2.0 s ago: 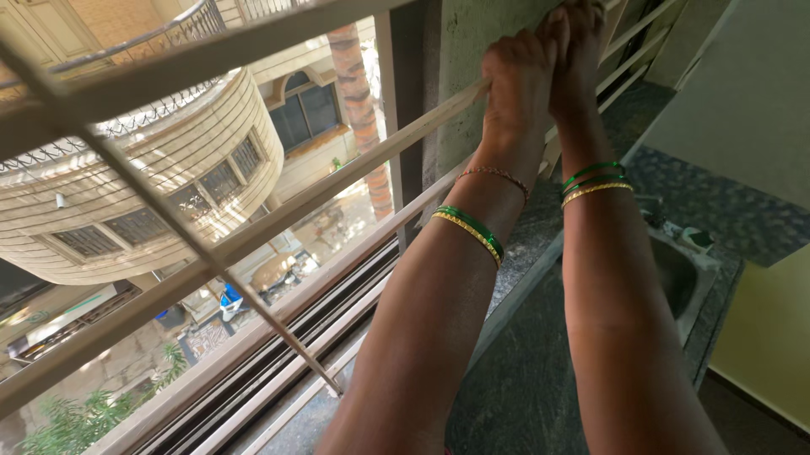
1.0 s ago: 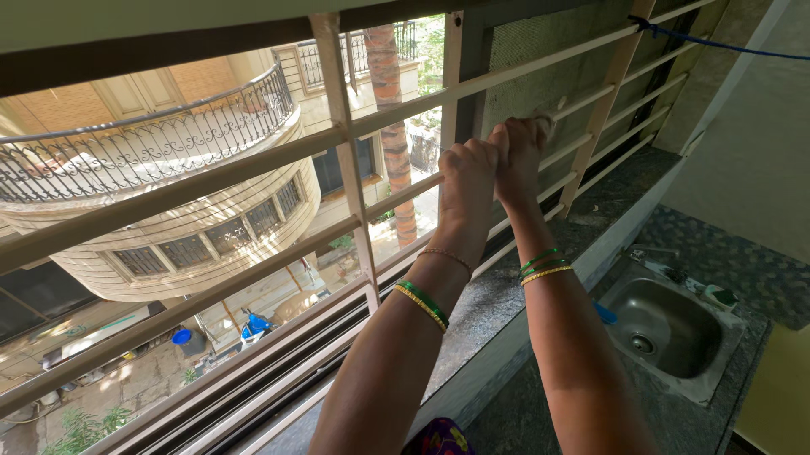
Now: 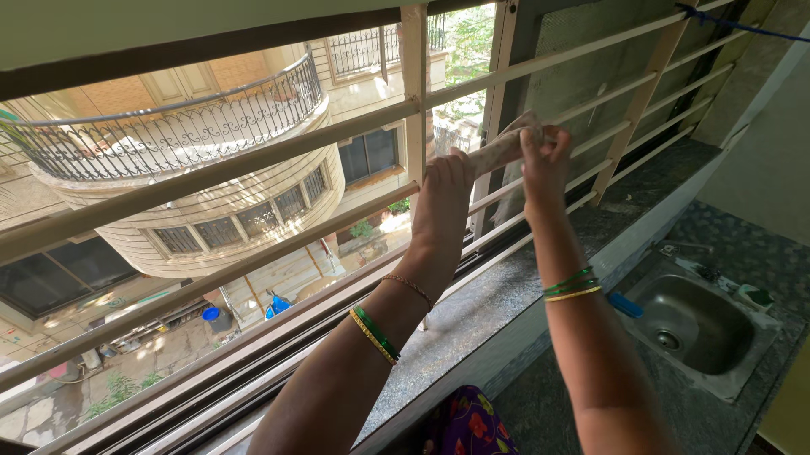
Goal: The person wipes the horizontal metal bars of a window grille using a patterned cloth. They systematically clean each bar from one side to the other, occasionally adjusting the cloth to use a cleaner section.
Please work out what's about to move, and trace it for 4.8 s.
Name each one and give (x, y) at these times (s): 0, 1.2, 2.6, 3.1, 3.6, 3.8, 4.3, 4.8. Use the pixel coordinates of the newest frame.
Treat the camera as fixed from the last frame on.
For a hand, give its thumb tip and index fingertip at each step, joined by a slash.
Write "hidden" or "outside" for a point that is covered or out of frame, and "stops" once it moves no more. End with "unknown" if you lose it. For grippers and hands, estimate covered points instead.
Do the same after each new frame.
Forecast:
beige polka-dot cloth: (500, 150) (513, 54) hidden hidden hidden (605, 36) (551, 54) (503, 75)
left hand: (442, 188)/(450, 147) (487, 126)/(485, 61) (533, 67)/(538, 54) unknown
right hand: (529, 136)/(547, 130) (541, 35)/(552, 37) unknown

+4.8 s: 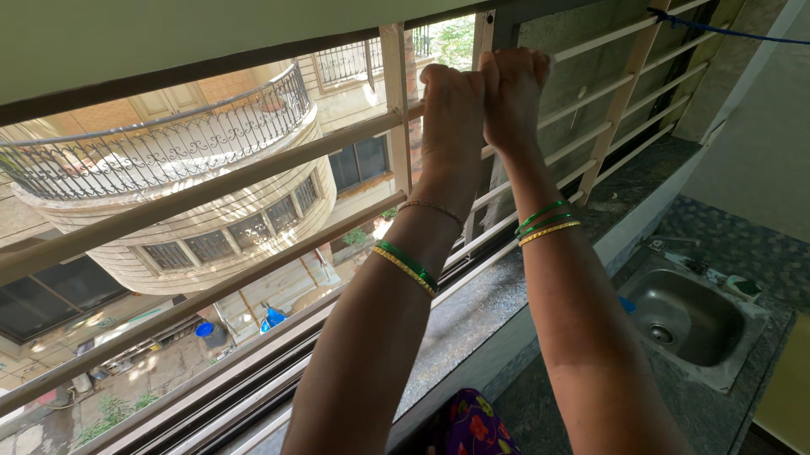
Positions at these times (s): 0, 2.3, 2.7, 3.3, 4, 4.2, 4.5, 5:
beige polka-dot cloth: (491, 70) hidden hidden (508, 57) (502, 61) (484, 80) (473, 77) (411, 163)

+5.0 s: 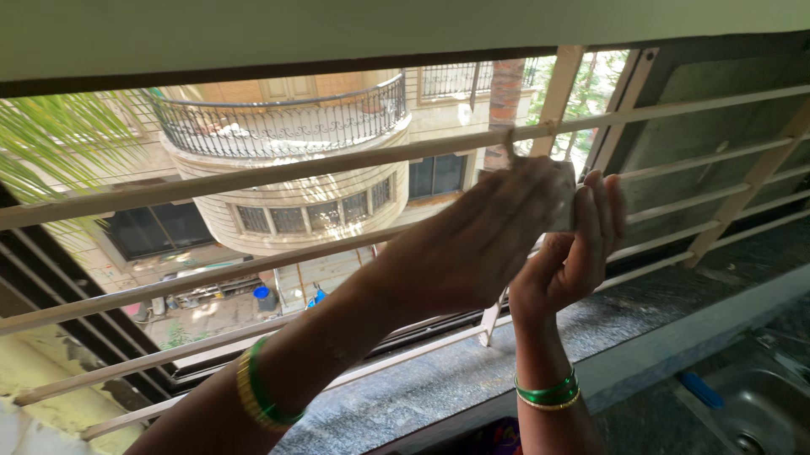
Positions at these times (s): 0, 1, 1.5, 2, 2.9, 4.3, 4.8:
beige polka-dot cloth: (557, 196) (420, 301) (428, 250) (436, 161) (475, 157) (328, 179) (167, 206)
left hand: (526, 221)/(547, 183) (379, 309)/(377, 264) (354, 235)/(358, 219) (362, 118)/(359, 118) (445, 171)/(433, 118) (303, 196)/(296, 176) (144, 217)/(128, 196)
right hand: (564, 222)/(586, 182) (473, 290)/(457, 284) (510, 223)/(510, 202) (501, 119)/(504, 99) (483, 173)/(487, 126) (334, 178)/(339, 181) (183, 205)/(178, 195)

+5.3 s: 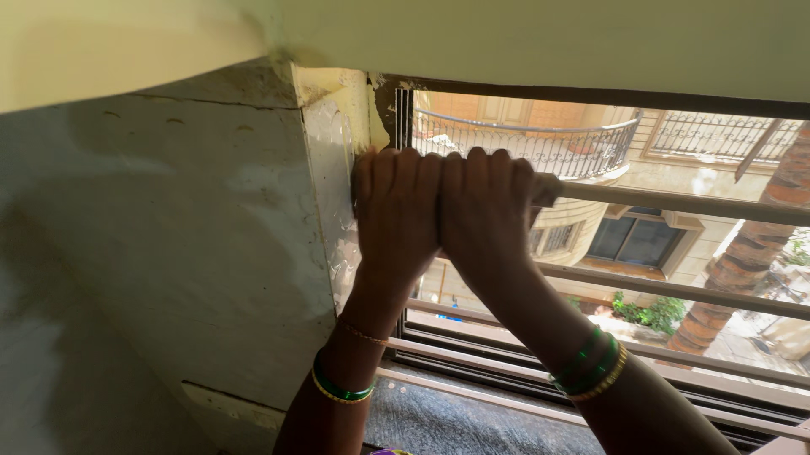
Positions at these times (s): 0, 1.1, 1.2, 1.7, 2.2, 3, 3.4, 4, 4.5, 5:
beige polka-dot cloth: (449, 181) (735, 214) (775, 229) outside outside outside outside (804, 312) outside outside
left hand: (445, 182)/(437, 172) (744, 212)/(737, 178) (791, 220)/(784, 185) outside outside (741, 318)/(765, 294) (789, 321)/(775, 314) (769, 318)/(776, 304) outside (761, 313)/(770, 302)
right hand: (451, 194)/(458, 181) (720, 223)/(756, 180) (762, 227)/(798, 189) outside outside outside outside outside outside (806, 315)/outside

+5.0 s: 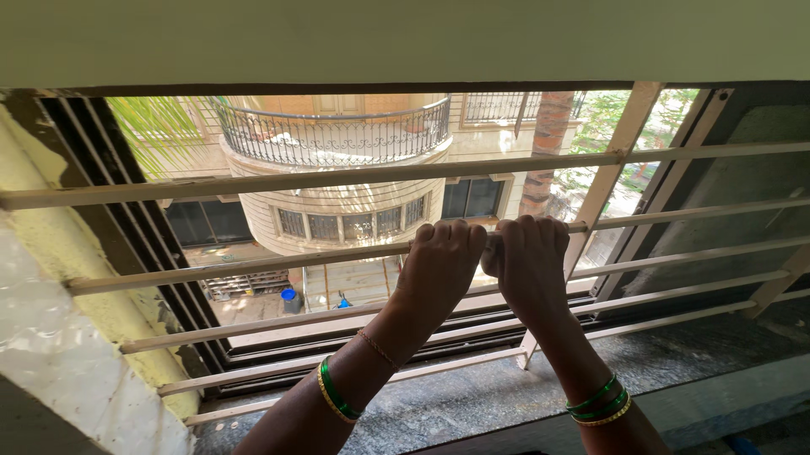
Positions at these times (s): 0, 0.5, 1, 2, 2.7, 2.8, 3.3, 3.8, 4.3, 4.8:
beige polka-dot cloth: (491, 250) (419, 261) (292, 277) (143, 293) (292, 277) (314, 276) (422, 261) (489, 257) (506, 248) (496, 263)
left hand: (467, 252)/(465, 243) (391, 262)/(393, 255) (262, 277)/(261, 269) (138, 296)/(121, 281) (266, 277)/(261, 263) (290, 274)/(287, 261) (394, 262)/(392, 243) (460, 257)/(458, 246) (485, 248)/(481, 239) (464, 253)/(463, 248)
right hand: (490, 245)/(500, 230) (414, 256)/(430, 249) (292, 269)/(306, 262) (176, 297)/(157, 288) (305, 282)/(309, 270) (328, 279)/(332, 266) (434, 261)/(431, 240) (493, 252)/(498, 234) (506, 242)/(513, 237) (503, 250)/(513, 252)

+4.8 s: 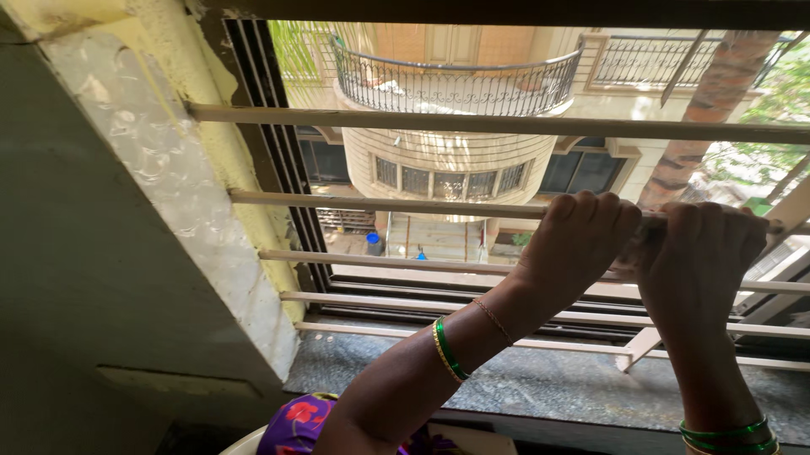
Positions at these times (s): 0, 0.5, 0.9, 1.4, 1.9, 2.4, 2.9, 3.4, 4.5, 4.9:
beige polka-dot cloth: (643, 240) (502, 234) (398, 228) (331, 222) (329, 225) (346, 250) (420, 394) (454, 376) (457, 318) (452, 277)
left hand: (605, 223)/(606, 216) (473, 224)/(475, 207) (374, 214)/(370, 202) (308, 204)/(305, 200) (287, 232)/(281, 196) (298, 302)/(303, 256) (388, 374)/(375, 285) (428, 373)/(428, 360) (363, 304)/(363, 286) (348, 247)/(360, 236)
right hand: (651, 227)/(665, 231) (522, 217)/(532, 222) (415, 214)/(423, 205) (342, 215)/(348, 207) (324, 272)/(356, 236) (370, 290)/(380, 251) (417, 362)/(405, 343) (503, 378)/(501, 371) (571, 304)/(563, 303) (572, 250)/(558, 230)

